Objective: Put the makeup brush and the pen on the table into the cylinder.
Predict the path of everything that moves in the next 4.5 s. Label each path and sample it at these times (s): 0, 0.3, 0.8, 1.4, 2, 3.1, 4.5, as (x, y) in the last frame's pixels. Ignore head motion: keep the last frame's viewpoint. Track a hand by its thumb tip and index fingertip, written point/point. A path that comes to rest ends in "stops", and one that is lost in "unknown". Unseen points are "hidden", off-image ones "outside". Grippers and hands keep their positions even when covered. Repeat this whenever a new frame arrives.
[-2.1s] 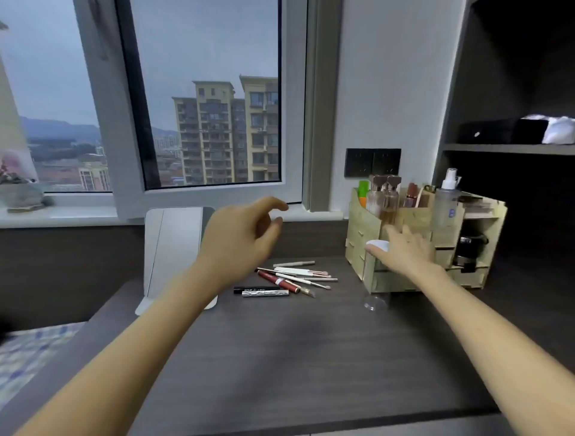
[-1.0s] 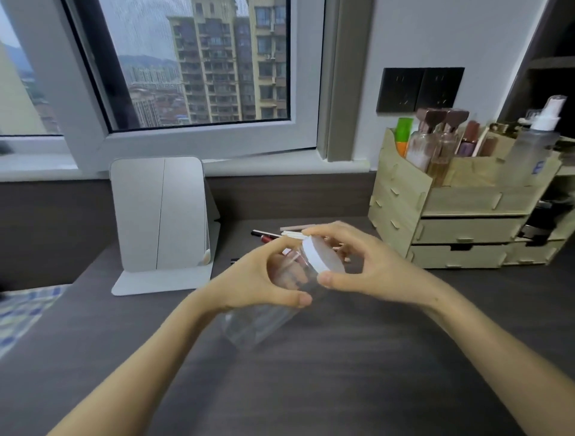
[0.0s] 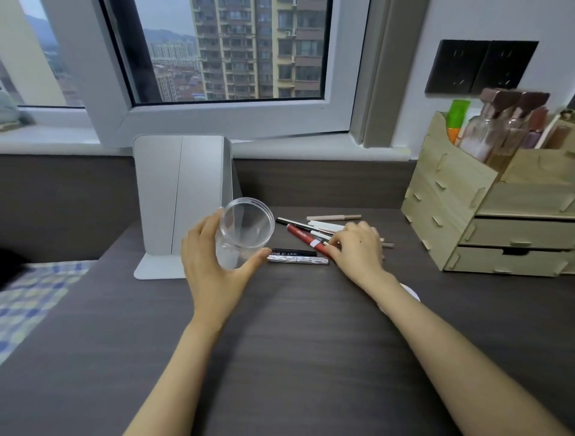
transparent plastic cylinder: (239, 234) (254, 238) (268, 245) (267, 247) (244, 232) (253, 239) (259, 249)
red cosmetic tube: (310, 240) (308, 240) (344, 215) (270, 259) (253, 241) (260, 248) (280, 264)
silver patterned cosmetic pen: (298, 260) (298, 260) (298, 260) (298, 260) (309, 258) (248, 256) (262, 267)
short black cosmetic pen: (294, 253) (294, 253) (294, 253) (294, 253) (294, 253) (294, 253) (273, 255)
left hand: (265, 246)/(224, 208) (274, 251)/(235, 211) (279, 262)/(254, 221) (282, 263)/(257, 222) (261, 247)/(225, 210) (270, 253)/(237, 211) (277, 265)/(266, 222)
right hand: (324, 239)/(330, 242) (322, 247)/(338, 248) (391, 203)/(385, 206) (301, 255)/(293, 246) (327, 255)/(329, 257) (319, 237)/(310, 233) (293, 252)/(290, 263)

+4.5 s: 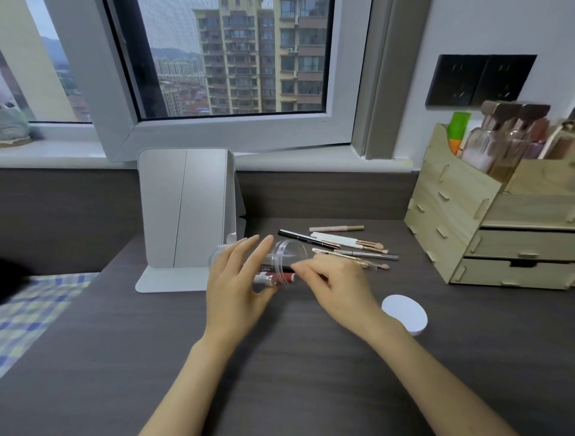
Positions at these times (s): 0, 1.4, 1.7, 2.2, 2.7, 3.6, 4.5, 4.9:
red cosmetic tube: (281, 278) (282, 275) (282, 276) (275, 266) (275, 266) (271, 259) (284, 275) (282, 274)
gold makeup pencil: (352, 261) (281, 264) (265, 268) (258, 262) (256, 262) hidden hidden hidden
slim white makeup brush: (350, 258) (350, 258) (350, 258) (343, 257) (349, 241) hidden hidden hidden
silver-grey makeup pencil: (367, 254) (367, 254) (367, 254) (367, 254) (367, 254) (376, 273) (348, 234) (292, 256)
left hand: (279, 278)/(268, 234) (280, 277)/(266, 232) (283, 276)/(268, 232) (276, 271)/(252, 229) (274, 273)/(252, 229) (272, 272)/(246, 227) (278, 282)/(272, 239) (280, 276)/(264, 234)
right hand: (295, 265)/(292, 275) (302, 263)/(304, 264) (291, 258)/(286, 256) (376, 259)/(378, 255) (384, 245)/(379, 244) (337, 252)/(332, 249) (379, 215)/(378, 217) (308, 254)/(311, 248)

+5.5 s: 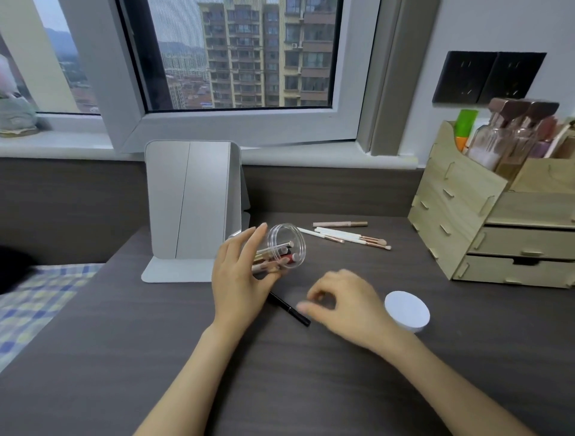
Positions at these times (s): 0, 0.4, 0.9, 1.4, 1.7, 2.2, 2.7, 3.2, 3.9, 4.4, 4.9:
long black makeup pencil: (289, 308) (294, 288) (324, 238) (284, 255) (275, 255) (273, 252) (276, 251) hidden hidden hidden hidden
white makeup brush with rose-gold ferrule: hidden hidden hidden hidden hidden (344, 234) (357, 212) (286, 245) (269, 251) hidden hidden
beige makeup pencil: (341, 224) (341, 224) (341, 224) (341, 224) (341, 224) (341, 224) (341, 224) (341, 224) (336, 223) (364, 199) (298, 234)
right hand: (297, 299)/(307, 297) (321, 282)/(322, 285) (370, 214)/(363, 211) (294, 249)/(302, 255) (340, 227)/(332, 238) (369, 242)/(375, 238) (399, 220)/(393, 224) (291, 238)/(307, 238) (359, 221)/(360, 221) (398, 192)/(391, 189) (304, 232)/(316, 228)

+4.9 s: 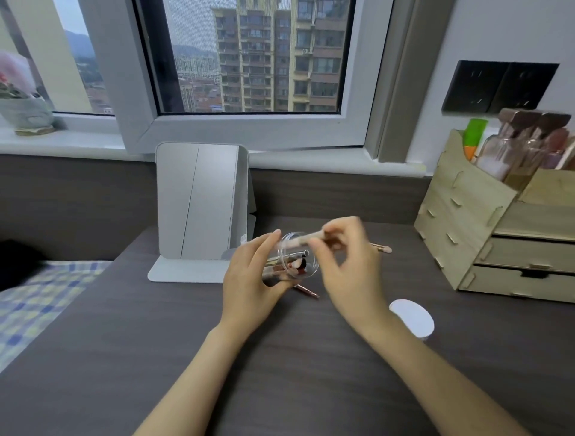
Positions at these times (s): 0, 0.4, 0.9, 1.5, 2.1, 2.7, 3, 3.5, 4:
beige makeup pencil: (304, 239) (283, 248) hidden hidden hidden hidden hidden hidden hidden
fine-tipped white makeup brush: (304, 290) (304, 290) (304, 277) (350, 231) (289, 245) hidden hidden hidden hidden
white makeup brush with pink tip: (379, 247) (379, 247) (379, 247) (379, 247) (379, 247) (349, 244) (353, 240) (296, 231) (288, 241)
left hand: (297, 275)/(276, 229) (293, 271)/(268, 225) (293, 267)/(263, 220) (296, 272)/(271, 225) (292, 271)/(266, 223) stops
right hand: (310, 238)/(321, 233) (301, 238)/(294, 247) (311, 280)/(314, 281) (388, 210)/(384, 211) (292, 242)/(284, 252) (377, 248)/(381, 250) (386, 237)/(386, 243) (326, 209)/(331, 211) (347, 207)/(339, 215)

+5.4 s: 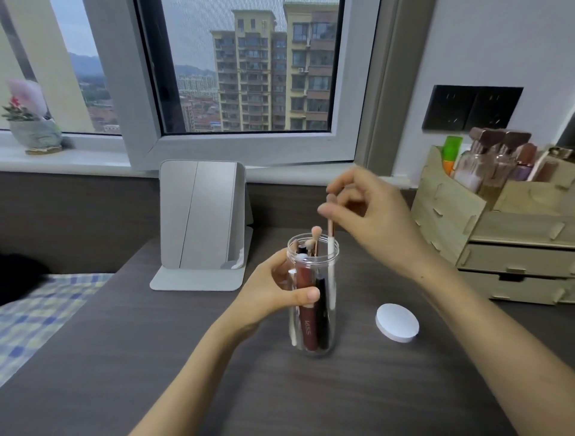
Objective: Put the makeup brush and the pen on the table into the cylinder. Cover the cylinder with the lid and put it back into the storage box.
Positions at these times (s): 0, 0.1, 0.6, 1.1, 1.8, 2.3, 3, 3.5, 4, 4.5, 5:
transparent plastic cylinder: (313, 295) (311, 293) (314, 299) (310, 296) (308, 294) (309, 294) (305, 296) (307, 292) (430, 199) (560, 157) (564, 164)
round white lid: (397, 323) (397, 323) (397, 323) (397, 323) (370, 249) (332, 250) (322, 254) (323, 246) (489, 150) outside outside
red cosmetic tube: (306, 304) (306, 303) (306, 308) (305, 310) (314, 311) (314, 313) (312, 312) (313, 310) (430, 227) (566, 179) (562, 188)
white makeup brush with pink tip: (315, 243) (311, 238) (317, 251) (311, 245) (332, 261) hidden hidden hidden hidden hidden hidden
white makeup brush with copper ferrule: (331, 252) (330, 278) (332, 294) hidden hidden hidden hidden hidden hidden hidden hidden
left hand: (323, 294)/(319, 246) (320, 288)/(317, 247) (323, 297)/(322, 261) (318, 293)/(316, 253) (330, 302)/(320, 254) (333, 298)/(322, 256) (331, 296)/(318, 254) (337, 294)/(322, 251) (405, 224)/(386, 172) (430, 197)/(425, 173) (436, 205)/(435, 186)
right hand: (318, 205)/(325, 196) (315, 223)/(325, 222) (310, 235)/(313, 239) (332, 223)/(331, 216) (365, 240)/(355, 220) (325, 265)/(303, 233) (307, 258)/(292, 223) (305, 258)/(308, 237) (454, 153)/(460, 132) outside outside

